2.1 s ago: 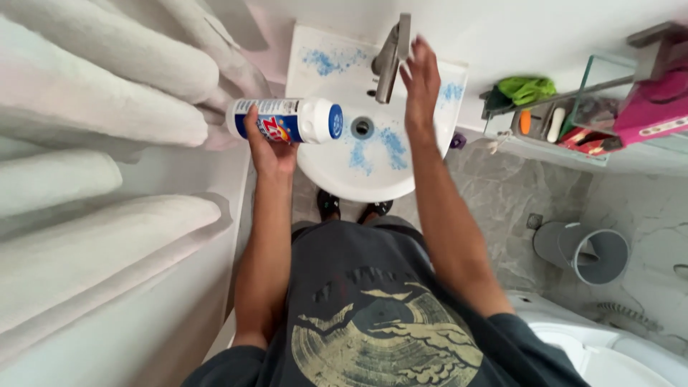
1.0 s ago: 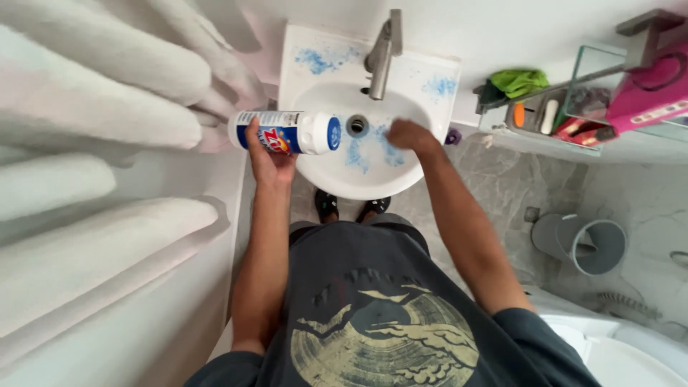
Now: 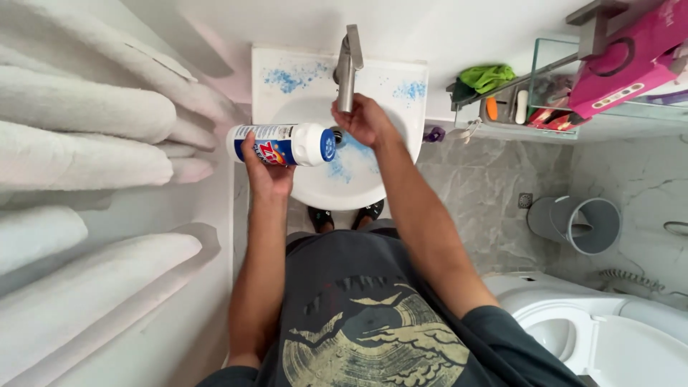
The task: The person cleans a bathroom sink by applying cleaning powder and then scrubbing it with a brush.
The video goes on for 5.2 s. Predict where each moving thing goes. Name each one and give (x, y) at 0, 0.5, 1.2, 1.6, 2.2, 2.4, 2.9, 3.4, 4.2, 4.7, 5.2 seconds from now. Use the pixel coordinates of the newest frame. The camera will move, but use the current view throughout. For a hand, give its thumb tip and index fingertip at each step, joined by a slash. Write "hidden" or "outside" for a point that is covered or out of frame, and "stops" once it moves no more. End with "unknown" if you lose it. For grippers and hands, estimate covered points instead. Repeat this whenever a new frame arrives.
white cleaning powder bottle with blue cap: (282, 144) (290, 142) (277, 149) (289, 140) (278, 153) (275, 155) (277, 155) (278, 153) (292, 107) (322, 32) (309, 29)
left hand: (250, 135)/(265, 127) (259, 132)/(271, 125) (244, 143)/(257, 132) (256, 133)/(268, 124) (241, 148)/(258, 139) (239, 151)/(258, 139) (240, 150)/(260, 140) (242, 144)/(261, 137) (254, 102)/(273, 94) (316, 20)/(264, 16) (294, 18)/(257, 14)
right hand: (354, 94)/(339, 97) (413, 78)/(407, 86) (356, 100)/(341, 106) (427, 61)/(412, 75) (357, 94)/(342, 95) (377, 88)/(368, 98) (326, 40)/(314, 45) (355, 102)/(342, 104) (405, 58)/(391, 59) (424, 100)/(410, 101) (424, 99)/(411, 100)

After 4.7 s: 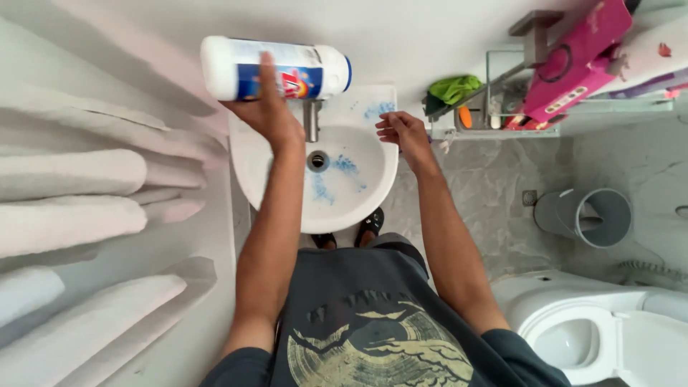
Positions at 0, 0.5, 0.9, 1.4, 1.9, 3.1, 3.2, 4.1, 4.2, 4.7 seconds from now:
white cleaning powder bottle with blue cap: (276, 70) (283, 67) (249, 118) (199, 174) (211, 184) (646, 215) (599, 199) (449, 185) (453, 188) (609, 334)
left hand: (267, 62)/(221, 64) (245, 63)/(216, 63) (202, 127)/(223, 100) (212, 166)/(234, 145) (241, 168)/(265, 153) (456, 220)/(446, 186) (447, 214)/(438, 184) (393, 189)/(394, 171) (394, 192)/(396, 172) (444, 225)/(449, 215)
right hand: (393, 115)/(381, 117) (393, 114)/(381, 116) (317, 121)/(301, 130) (321, 87)/(312, 65) (304, 109)/(306, 76) (442, 212)/(457, 192) (432, 207)/(446, 190) (388, 193)/(400, 181) (390, 195)/(401, 183) (430, 227)/(444, 216)

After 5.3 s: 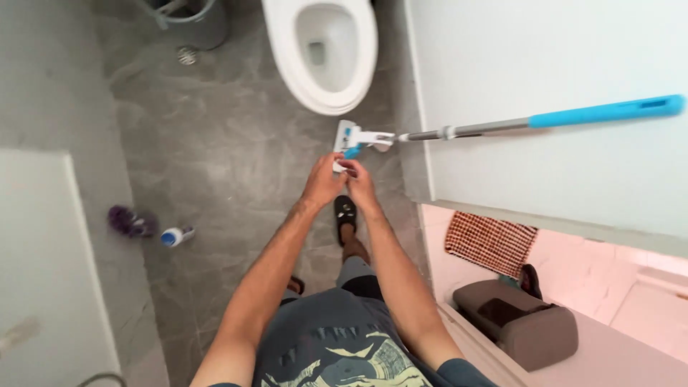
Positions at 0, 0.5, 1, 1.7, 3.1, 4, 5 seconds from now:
long-handled scrub brush with pale pink head: (441, 137) (378, 129) (364, 161) (426, 161) (418, 23) (314, 42) (276, 17)
left hand: (343, 172)/(340, 153) (376, 162)/(375, 152) (362, 168)/(358, 160) (350, 171)/(338, 167) (314, 86)/(325, 82) (206, 195)/(222, 181) (166, 177)/(172, 159)
right hand: (343, 172)/(338, 159) (395, 150)/(389, 127) (372, 170)/(375, 166) (433, 172)/(436, 167) (412, 48)/(398, 35) (255, 154)/(241, 145) (161, 177)/(157, 161)

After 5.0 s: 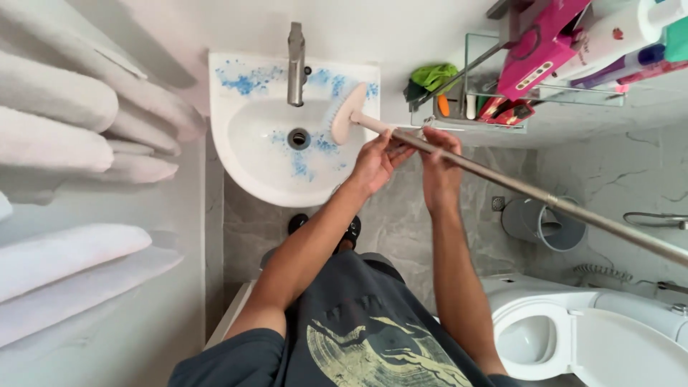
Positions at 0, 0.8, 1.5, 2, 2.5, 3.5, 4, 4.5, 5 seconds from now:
long-handled scrub brush with pale pink head: (505, 181) (491, 91) (472, 60) (487, 88) (475, 34) (477, 70) (472, 39) (509, 160) (509, 231)
left hand: (384, 128)/(400, 130) (269, 58)/(260, 49) (275, 51)/(276, 48) (280, 54)/(280, 51) (281, 52)/(282, 48) (277, 46)/(282, 47) (391, 65)/(389, 66) (399, 108)/(404, 116) (388, 103)/(390, 109)
right hand: (430, 149)/(432, 139) (432, 62)/(420, 94) (397, 48)/(389, 80) (409, 63)/(399, 81) (392, 38)/(387, 66) (392, 46)/(385, 78) (380, 45)/(374, 58) (408, 110)/(411, 113) (431, 191)/(428, 177)

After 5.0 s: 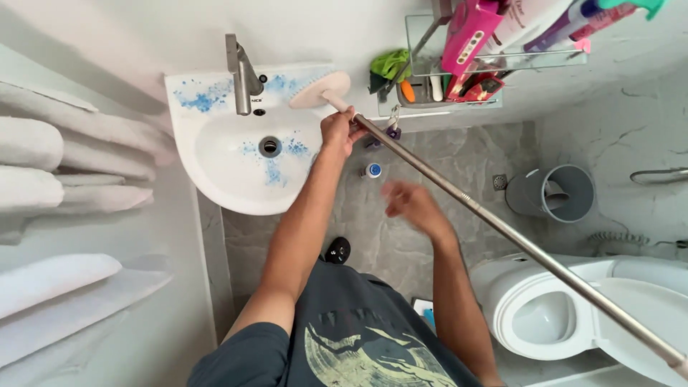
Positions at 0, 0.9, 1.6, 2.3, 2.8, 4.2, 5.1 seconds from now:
long-handled scrub brush with pale pink head: (489, 218) (451, 214) (414, 223) (406, 214) (425, 221) (393, 216) (383, 220)
left hand: (351, 108)/(354, 113) (346, 115)/(350, 119) (332, 101)/(336, 105) (333, 108)/(336, 109) (330, 110)/(335, 115) (314, 104)/(319, 107) (319, 99)/(325, 106)
right hand: (394, 192)/(391, 178) (394, 180)/(390, 154) (368, 185)/(370, 159) (374, 192)/(376, 161) (377, 182)/(376, 154) (339, 154)/(331, 122) (337, 156)/(332, 122)

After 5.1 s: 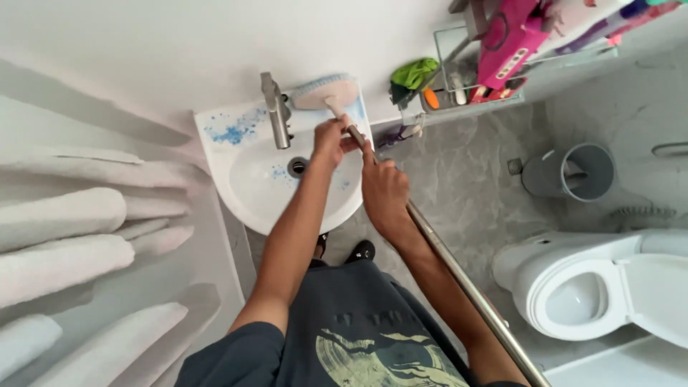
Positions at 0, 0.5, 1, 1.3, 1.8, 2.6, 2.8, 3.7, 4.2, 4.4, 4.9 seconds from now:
long-handled scrub brush with pale pink head: (426, 231) (447, 239) (446, 243) (454, 245) (490, 255) (455, 260) (424, 253) (370, 233) (360, 236) (357, 224) (364, 238)
left hand: (345, 116)/(350, 121) (351, 125)/(355, 127) (356, 134)/(361, 136) (357, 136)/(361, 137) (370, 147)/(376, 151) (301, 171)/(307, 167) (282, 161)/(291, 162) (266, 131)/(274, 136) (269, 148)/(276, 148) (260, 123)/(269, 128) (254, 150)/(264, 153)
right hand: (378, 176)/(371, 144) (388, 180)/(379, 147) (393, 186)/(385, 156) (400, 186)/(390, 156) (420, 199)/(404, 169) (371, 226)/(345, 196) (341, 216)/(316, 185) (308, 193)/(287, 159) (306, 201)/(289, 168) (293, 188)/(280, 155) (303, 204)/(279, 170)

